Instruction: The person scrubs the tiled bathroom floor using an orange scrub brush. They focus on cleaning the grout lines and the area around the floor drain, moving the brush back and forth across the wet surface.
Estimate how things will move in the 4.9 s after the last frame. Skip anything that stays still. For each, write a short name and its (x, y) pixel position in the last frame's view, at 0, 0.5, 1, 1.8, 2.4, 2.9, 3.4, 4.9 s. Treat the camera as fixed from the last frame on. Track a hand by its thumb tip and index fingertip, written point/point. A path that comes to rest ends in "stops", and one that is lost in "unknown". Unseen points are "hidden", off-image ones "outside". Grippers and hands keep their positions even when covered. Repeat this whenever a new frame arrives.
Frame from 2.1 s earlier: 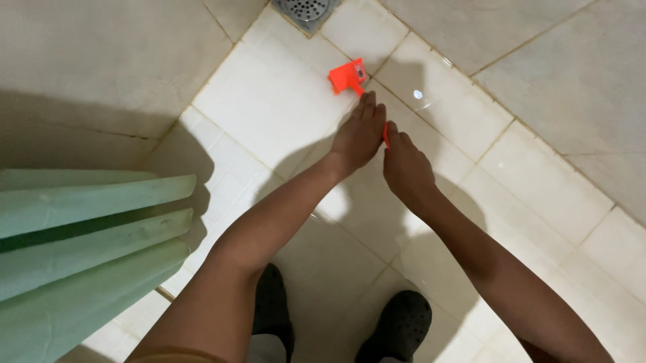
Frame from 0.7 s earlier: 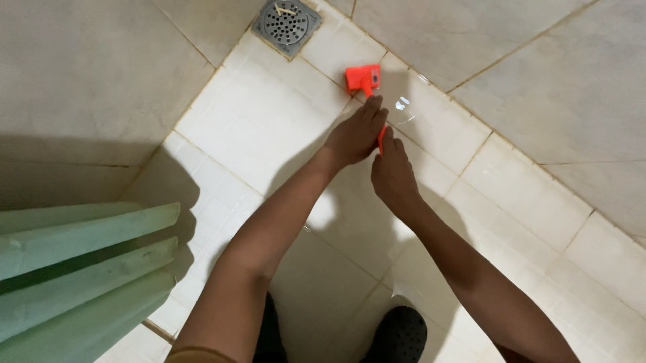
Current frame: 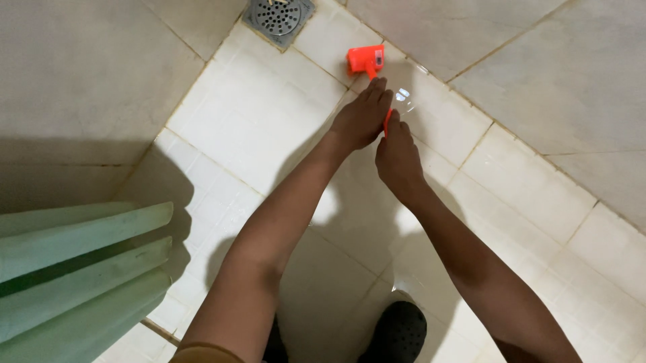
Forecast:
orange scrub brush: (374, 79) (390, 83) (404, 85) (388, 94) (368, 99) (353, 99) (356, 104) (367, 108)
left hand: (385, 115)/(387, 93) (401, 120)/(406, 96) (416, 126)/(418, 102) (404, 132)/(403, 109) (388, 138)/(383, 114) (375, 135)/(369, 112) (378, 138)/(374, 117) (390, 142)/(385, 123)
right hand: (386, 143)/(396, 111) (401, 146)/(411, 115) (416, 150)/(427, 116) (407, 161)/(415, 124) (391, 163)/(396, 131) (378, 163)/(381, 128) (384, 167)/(387, 133) (395, 171)/(397, 140)

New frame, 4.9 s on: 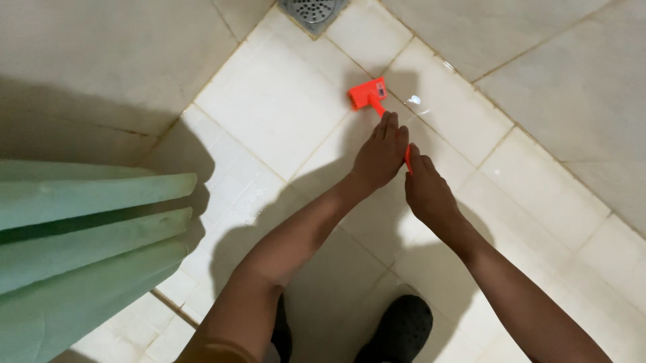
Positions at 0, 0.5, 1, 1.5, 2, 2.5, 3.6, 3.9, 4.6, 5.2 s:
orange scrub brush: (383, 113) (361, 110) (386, 117) (351, 110) (352, 114) (353, 103) (332, 85) (311, 82) (303, 81) (322, 90)
left hand: (404, 148)/(400, 128) (382, 143)/(378, 121) (404, 147)/(402, 127) (369, 140)/(364, 123) (373, 146)/(369, 126) (376, 134)/(372, 116) (356, 117)/(349, 100) (332, 115)/(329, 93) (326, 113)/(323, 90) (349, 122)/(344, 102)
right hand: (407, 177)/(411, 146) (388, 169)/(391, 137) (411, 183)/(417, 149) (385, 173)/(382, 139) (387, 176)/(383, 143) (388, 167)/(386, 132) (368, 151)/(364, 109) (353, 142)/(344, 106) (346, 141)/(337, 105) (371, 145)/(359, 114)

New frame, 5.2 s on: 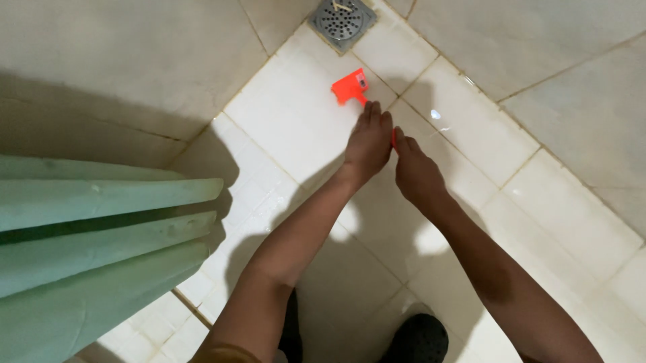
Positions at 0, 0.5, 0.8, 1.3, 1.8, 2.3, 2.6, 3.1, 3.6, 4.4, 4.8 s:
orange scrub brush: (364, 103) (385, 113) (378, 111) (372, 117) (354, 113) (373, 125) (348, 117) (385, 131) (364, 121) (372, 121) (392, 128)
left hand: (386, 136)/(383, 116) (408, 144)/(404, 124) (405, 142)/(398, 121) (400, 141)/(393, 122) (381, 138)/(375, 120) (404, 146)/(394, 130) (376, 143)/(368, 122) (412, 158)/(407, 141) (388, 146)/(383, 128) (388, 153)/(387, 138) (411, 163)/(408, 142)
right hand: (406, 160)/(398, 129) (426, 172)/(421, 139) (421, 171)/(414, 139) (422, 168)/(412, 139) (405, 162)/(392, 133) (427, 175)/(414, 145) (399, 166)/(386, 136) (436, 189)/(425, 156) (411, 177)/(399, 146) (405, 187)/(402, 150) (419, 194)/(418, 159)

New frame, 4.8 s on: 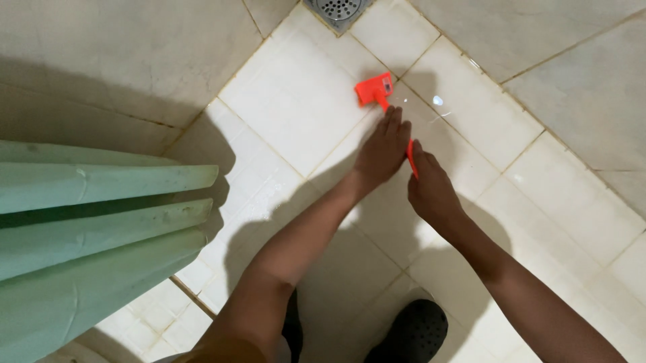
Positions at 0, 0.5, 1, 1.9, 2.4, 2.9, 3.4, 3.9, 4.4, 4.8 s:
orange scrub brush: (387, 108) (392, 102) (407, 85) (421, 96) (419, 86) (399, 87) (396, 88) (391, 99) (397, 100) (385, 94)
left hand: (407, 144)/(404, 123) (407, 139)/(406, 114) (420, 125)/(419, 101) (421, 134)/(428, 113) (421, 121)/(428, 100) (404, 123)/(408, 101) (401, 128)/(405, 102) (395, 139)/(400, 116) (401, 139)/(407, 113) (393, 132)/(394, 109)
right hand: (416, 176)/(414, 139) (415, 173)/(419, 134) (427, 159)/(432, 120) (420, 178)/(435, 136) (419, 163)/(433, 120) (408, 164)/(417, 121) (409, 165)/(414, 121) (404, 179)/(408, 134) (413, 179)/(419, 135) (403, 173)/(405, 128)

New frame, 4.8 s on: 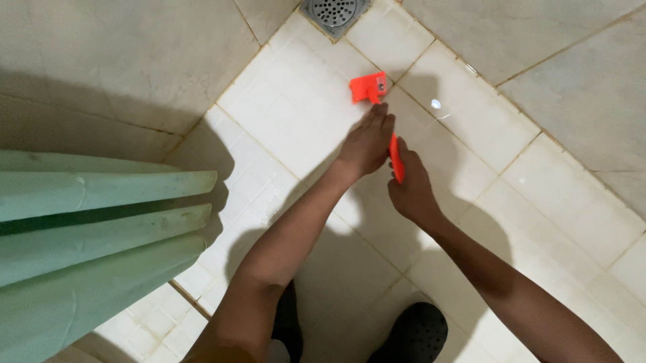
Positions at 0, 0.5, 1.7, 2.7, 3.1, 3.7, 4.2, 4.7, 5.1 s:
orange scrub brush: (378, 105) (416, 109) (396, 102) (391, 102) (423, 108) (431, 108) (406, 104) (443, 108) (431, 98)
left hand: (387, 141)/(387, 119) (424, 149)/(428, 126) (399, 144)/(405, 116) (399, 139)/(402, 119) (428, 150)/(435, 126) (434, 148)/(441, 125) (407, 147)/(414, 119) (449, 149)/(455, 123) (429, 140)/(440, 114)
right hand: (397, 182)/(398, 138) (427, 189)/(438, 146) (406, 183)/(412, 138) (408, 186)/(409, 139) (432, 194)/(439, 148) (441, 195)/(447, 148) (416, 186)/(421, 141) (449, 192)/(459, 146) (436, 186)/(445, 137)

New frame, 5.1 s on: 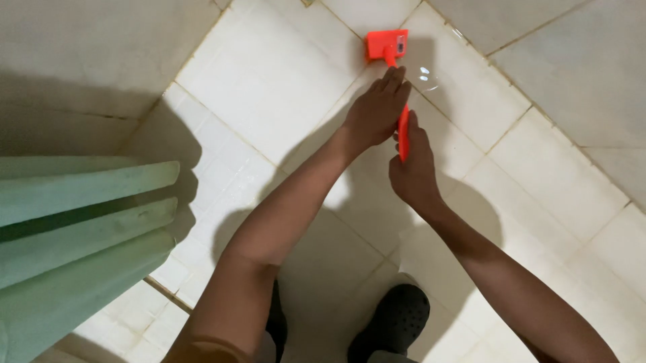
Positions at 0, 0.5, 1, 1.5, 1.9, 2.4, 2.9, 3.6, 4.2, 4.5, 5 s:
orange scrub brush: (393, 68) (394, 68) (413, 71) (372, 56) (376, 91) (367, 56) (370, 78) (368, 92) (358, 85) (346, 85) (352, 90)
left hand: (395, 113)/(403, 85) (399, 111)/(404, 88) (417, 115)/(427, 89) (379, 99)/(383, 73) (390, 132)/(389, 109) (377, 97)/(381, 69) (384, 120)/(383, 95) (381, 134)/(380, 111) (372, 123)/(372, 98) (364, 121)/(359, 96) (372, 127)/(369, 104)
right hand: (402, 161)/(408, 109) (404, 160)/(411, 110) (422, 161)/(430, 112) (390, 145)/(390, 94) (405, 180)/(402, 135) (392, 146)/(390, 98) (398, 170)/(396, 123) (397, 181)/(394, 135) (393, 170)/(389, 123) (383, 168)/(376, 123) (394, 175)/(387, 128)

